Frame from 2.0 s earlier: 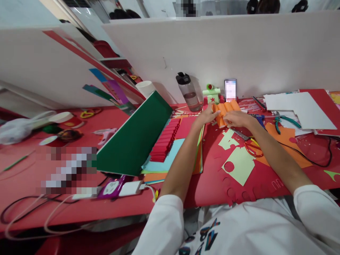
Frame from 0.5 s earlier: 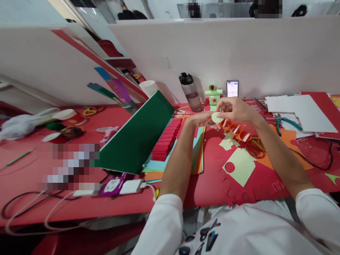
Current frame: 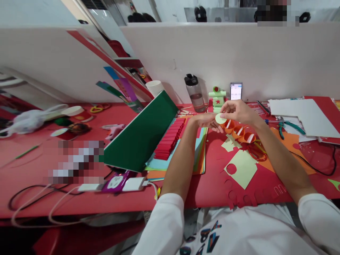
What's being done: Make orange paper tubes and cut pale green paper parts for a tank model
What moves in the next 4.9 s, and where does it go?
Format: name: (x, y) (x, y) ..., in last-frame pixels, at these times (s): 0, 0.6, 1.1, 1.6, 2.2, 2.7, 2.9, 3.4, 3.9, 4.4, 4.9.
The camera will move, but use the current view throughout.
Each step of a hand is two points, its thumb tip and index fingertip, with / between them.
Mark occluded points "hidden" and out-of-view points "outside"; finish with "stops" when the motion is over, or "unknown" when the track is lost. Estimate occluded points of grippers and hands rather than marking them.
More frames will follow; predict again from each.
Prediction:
row of joined orange paper tubes: (237, 131) (237, 131) (236, 135) (230, 137) (206, 128) (208, 143) (202, 135) stops
small pale green paper circle: (220, 118) (220, 118) (217, 122) (217, 121) (236, 105) (243, 144) (243, 152) (245, 150) (243, 143) (236, 143) (236, 143)
pale green paper sheet with round hole: (242, 168) (242, 168) (242, 168) (242, 168) (242, 168) (242, 168) (242, 168) (244, 169) (234, 156) (235, 157) (237, 154)
left hand: (227, 119)/(226, 124) (226, 122)/(228, 125) (227, 122)/(228, 124) (225, 124)/(227, 123) (204, 119)/(209, 107) (225, 137)/(224, 137) (237, 160)/(231, 157) (235, 163)/(237, 153) (229, 146)/(231, 148) (233, 142)/(235, 143) (237, 141)/(234, 141)
right hand: (217, 118)/(221, 114) (218, 118)/(221, 115) (218, 123)/(218, 118) (218, 123)/(217, 118) (236, 107)/(236, 101) (242, 143)/(245, 144) (243, 152)/(245, 153) (246, 149)/(245, 151) (244, 144)/(245, 144) (236, 146)/(236, 146) (238, 146)/(237, 140)

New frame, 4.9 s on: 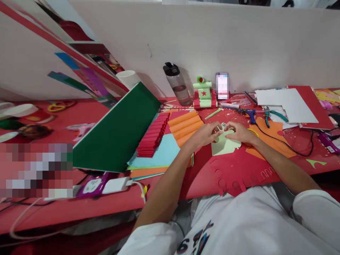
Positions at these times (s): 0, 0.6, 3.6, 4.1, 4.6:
right hand: (226, 137)/(225, 131) (225, 138)/(225, 134) (251, 115)/(251, 117) (260, 110)/(260, 111) (264, 113)/(264, 114)

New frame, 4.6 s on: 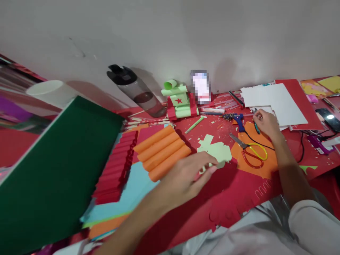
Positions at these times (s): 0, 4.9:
left hand: (212, 169)/(216, 163) (208, 160)/(214, 147)

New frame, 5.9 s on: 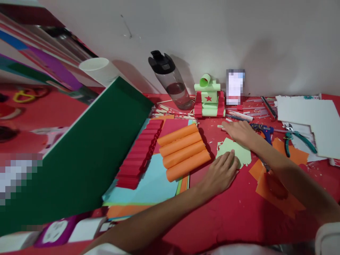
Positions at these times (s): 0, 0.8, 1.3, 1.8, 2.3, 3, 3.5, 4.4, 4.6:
light green pen: hidden (238, 130) (263, 148) (241, 136) (251, 145) (251, 144) (248, 144) (244, 145) (243, 145)
left hand: (236, 170)/(236, 160) (235, 170)/(236, 159) (239, 170)/(237, 154) (243, 172)/(238, 156) (241, 172)/(237, 155) (238, 169)/(237, 157) (237, 167)/(236, 151) (239, 172)/(241, 161) (240, 173)/(240, 158)
right hand: (223, 129)/(225, 127) (237, 138)/(239, 128) (262, 152)/(260, 143) (242, 142)/(235, 143) (242, 142)/(238, 143) (242, 144)/(240, 143) (243, 146)/(237, 142) (238, 148)/(238, 143) (237, 149)/(237, 145)

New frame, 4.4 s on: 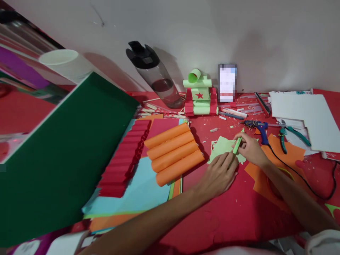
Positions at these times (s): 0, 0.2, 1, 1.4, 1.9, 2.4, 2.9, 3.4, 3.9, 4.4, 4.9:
light green pen: (239, 142) (238, 143) (245, 141) (244, 142) (244, 143) (246, 144) (246, 144) (247, 144) (247, 145) (243, 148) (243, 148)
left hand: (235, 170)/(236, 159) (235, 171)/(235, 157) (235, 170)/(232, 151) (234, 168)/(232, 151) (234, 167)/(232, 153) (233, 166)/(231, 153) (233, 166)/(231, 152) (232, 165)/(231, 152) (230, 164)/(231, 153) (224, 164)/(226, 161) (223, 166)/(222, 166)
right hand: (233, 147)/(233, 141) (232, 147)/(232, 143) (237, 140)/(233, 138) (235, 142)/(237, 145) (236, 143)/(238, 145) (236, 145)/(239, 147) (236, 145)/(240, 147) (238, 144)/(240, 147) (237, 147)/(240, 149) (236, 149)/(239, 151) (235, 149)/(238, 151)

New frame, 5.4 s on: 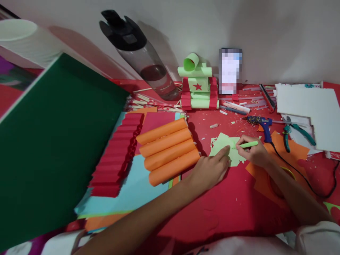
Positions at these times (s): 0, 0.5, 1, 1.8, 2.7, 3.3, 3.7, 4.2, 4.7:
light green pen: (245, 145) (244, 145) (250, 143) (245, 146) (237, 134) (233, 137) stops
left hand: (225, 163)/(224, 161) (227, 161)/(227, 157) (227, 161)/(227, 158) (235, 168)/(230, 151) (247, 167)/(235, 149) (249, 168)/(235, 150) (246, 168)/(235, 148) (244, 167)/(235, 148) (244, 166)/(234, 149)
right hand: (236, 148)/(238, 150) (235, 149)/(235, 150) (237, 144)/(236, 145) (236, 144)/(229, 141) (230, 138)/(232, 141) (227, 142)/(228, 144) stops

